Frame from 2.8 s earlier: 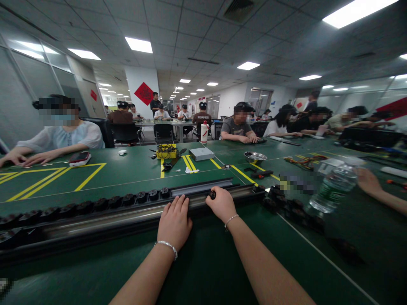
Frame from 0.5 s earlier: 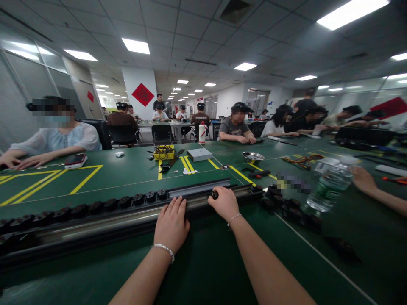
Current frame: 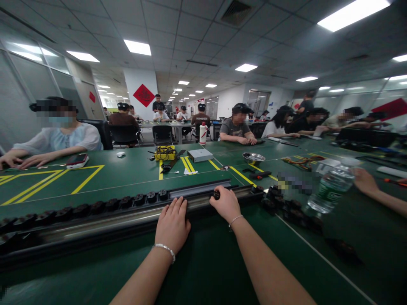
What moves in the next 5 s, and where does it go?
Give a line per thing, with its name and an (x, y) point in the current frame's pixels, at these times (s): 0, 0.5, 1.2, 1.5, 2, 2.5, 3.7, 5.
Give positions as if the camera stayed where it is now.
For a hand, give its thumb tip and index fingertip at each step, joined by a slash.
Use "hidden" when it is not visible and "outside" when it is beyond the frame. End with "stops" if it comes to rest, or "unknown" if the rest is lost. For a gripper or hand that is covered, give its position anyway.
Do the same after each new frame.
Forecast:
small black round roller: (217, 194) (217, 194) (218, 194) (219, 193) (221, 193) (221, 193) (227, 193) (228, 192)
right hand: (214, 197)/(214, 194) (214, 197)/(214, 193) (215, 196)/(214, 192) (216, 196)/(216, 193) (218, 196)/(217, 192) (218, 195)/(217, 193) (224, 194)/(223, 190) (225, 194)/(224, 189)

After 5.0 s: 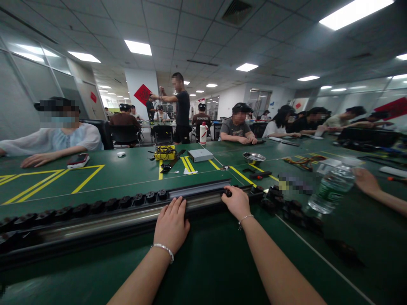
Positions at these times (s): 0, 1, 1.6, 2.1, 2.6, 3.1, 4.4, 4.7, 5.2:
left hand: (185, 218)/(187, 201) (214, 213)/(213, 195) stops

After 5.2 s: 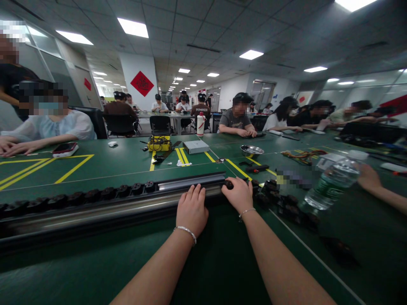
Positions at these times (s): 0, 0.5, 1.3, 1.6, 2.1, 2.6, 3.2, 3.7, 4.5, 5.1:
small black round roller: (229, 185) (230, 184) (231, 184) (231, 184) (231, 183) (233, 183) (234, 183) (236, 183) stops
right hand: (225, 186)/(225, 182) (226, 186)/(226, 179) (227, 186)/(226, 181) (227, 186)/(227, 182) (228, 186)/(227, 182) (230, 186)/(230, 181) (231, 185)/(230, 182) (233, 185)/(231, 181) (233, 185)/(232, 179) (234, 185)/(234, 179)

